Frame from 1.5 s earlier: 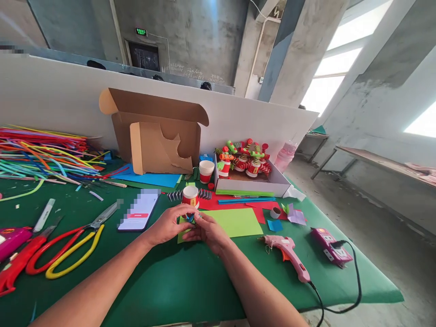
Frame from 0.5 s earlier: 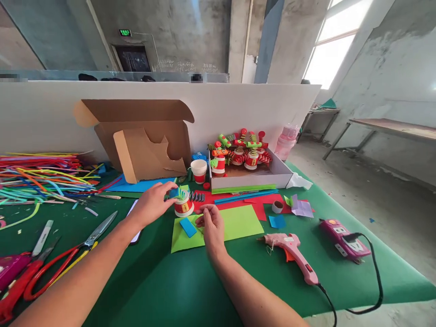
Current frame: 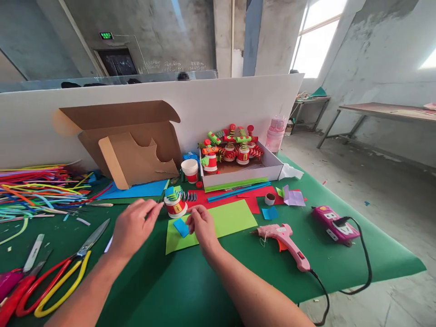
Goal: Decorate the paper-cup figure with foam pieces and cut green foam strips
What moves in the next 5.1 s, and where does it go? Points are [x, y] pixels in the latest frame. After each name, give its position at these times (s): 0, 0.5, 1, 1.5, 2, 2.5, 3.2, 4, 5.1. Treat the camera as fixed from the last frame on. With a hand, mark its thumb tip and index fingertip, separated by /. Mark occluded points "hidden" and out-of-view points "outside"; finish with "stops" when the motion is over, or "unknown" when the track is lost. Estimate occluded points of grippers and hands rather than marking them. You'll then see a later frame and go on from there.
blue and green folded foam stack: [173, 193] [173, 193] [173, 193] [160, 178] [159, 186] [159, 186] [157, 188] [171, 195] [171, 193]
left hand: [162, 203]/[161, 210] [197, 241]/[190, 239] [164, 193]/[166, 188] [163, 180]/[163, 174] [155, 185]/[156, 179] [159, 187]/[161, 191] [155, 183]/[158, 183] [171, 195]/[170, 189] [154, 196]/[155, 196]

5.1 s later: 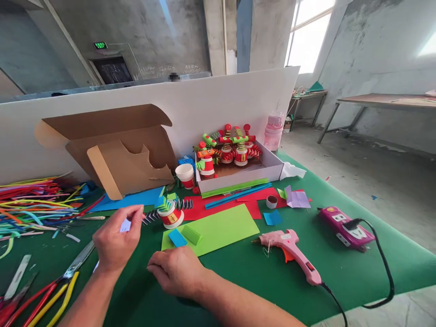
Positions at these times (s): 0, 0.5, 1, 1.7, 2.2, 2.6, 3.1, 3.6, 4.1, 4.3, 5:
blue and green folded foam stack: [164, 204] [164, 204] [164, 204] [164, 204] [164, 204] [167, 203] [165, 201] [149, 215] [153, 219] [155, 218] [157, 222]
pink hot glue gun: [288, 248] [288, 248] [288, 248] [288, 248] [288, 248] [288, 248] [288, 248] [288, 248] [287, 250] [284, 246] [210, 225]
left hand: [142, 208]/[144, 208] [173, 227]/[173, 242] [193, 248]/[186, 259] [199, 248]/[191, 260] [195, 242]/[193, 251] [168, 209]/[176, 192] [164, 207]/[171, 191] [151, 220]/[151, 206] [149, 223]/[156, 210] [150, 222]/[159, 210] [152, 223]/[158, 214]
right hand: [147, 271]/[150, 271] [142, 275]/[161, 286] [136, 300]/[148, 305] [132, 308]/[125, 316] [120, 314]/[127, 322] [141, 282]/[151, 290] [141, 279]/[154, 288] [156, 259]/[164, 268] [290, 250]/[306, 262] [285, 256]/[302, 266] [203, 241]/[204, 235]

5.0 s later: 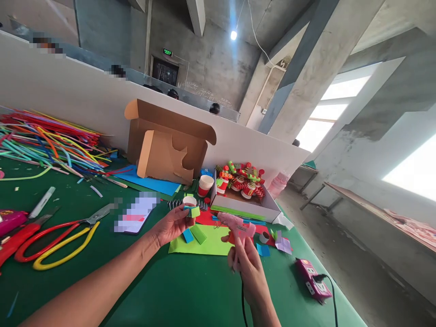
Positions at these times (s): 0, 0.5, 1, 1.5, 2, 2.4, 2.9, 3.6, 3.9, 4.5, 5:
pink hot glue gun: [237, 229] [220, 225] [219, 225] [219, 225] [219, 226] [218, 226] [219, 226] [226, 226] [238, 228] [283, 270] [275, 273]
right hand: [236, 236]/[226, 235] [217, 238]/[214, 226] [216, 239]/[214, 220] [218, 238]/[215, 218] [217, 238]/[213, 219] [217, 237]/[212, 219] [218, 237]/[214, 221] [226, 231]/[218, 237] [240, 236]/[233, 236] [275, 277]/[277, 284] [271, 262]/[281, 280]

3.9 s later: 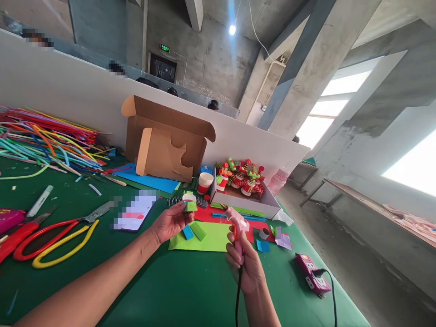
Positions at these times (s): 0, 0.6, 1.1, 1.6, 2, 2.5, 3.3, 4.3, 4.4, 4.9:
blue and green folded foam stack: [190, 206] [191, 208] [193, 209] [163, 182] [168, 184] [190, 192] [192, 199] stops
pink hot glue gun: [238, 224] [282, 265] [274, 268] stops
red and white paper-cup figure with striped arms: [189, 199] [189, 199] [189, 199] [189, 199] [190, 209] [197, 212] [193, 213] [189, 213] stops
left hand: [189, 204]/[191, 202] [189, 205]/[192, 202] [190, 205]/[194, 204] [161, 180]/[162, 177] [165, 182]/[167, 180] [195, 196]/[192, 187] [193, 204]/[195, 198] [191, 204]/[194, 198] stops
right hand: [239, 232]/[232, 232] [274, 272]/[277, 279] [270, 258]/[280, 275] [186, 208]/[192, 189] [183, 215]/[189, 202] [181, 213]/[189, 202] [179, 212]/[188, 202] [180, 212]/[189, 203] [180, 212]/[188, 204] [197, 197]/[195, 194]

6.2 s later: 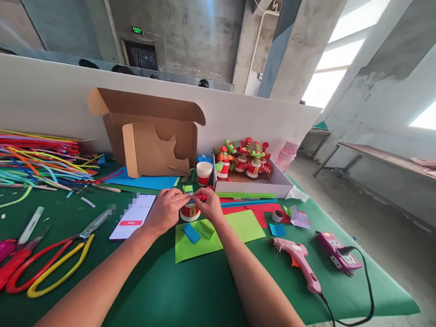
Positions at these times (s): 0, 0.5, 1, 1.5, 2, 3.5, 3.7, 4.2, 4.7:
right hand: [193, 197]/[192, 198] [193, 197]/[193, 199] [194, 196]/[193, 199] [198, 187]/[194, 199] [192, 195]/[193, 200] [192, 199]/[192, 199] [192, 198]/[192, 199] [192, 198]/[193, 200] [194, 201]/[191, 205]

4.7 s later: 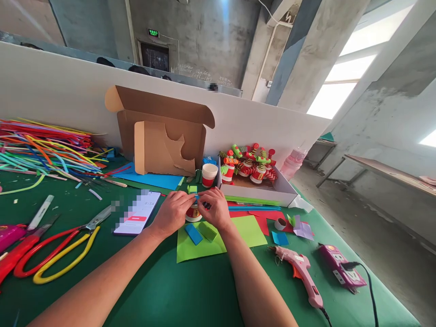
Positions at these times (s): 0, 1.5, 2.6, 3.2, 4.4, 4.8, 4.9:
left hand: [187, 202]/[199, 199] [181, 203]/[197, 190] [173, 198]/[186, 191] [164, 198]/[179, 190] outside [181, 290]/[181, 295] [187, 258]/[186, 266]
right hand: [198, 202]/[196, 206] [203, 197]/[201, 195] [194, 195]/[191, 190] [207, 211]/[200, 206] outside [208, 309]/[206, 314] [213, 265]/[209, 269]

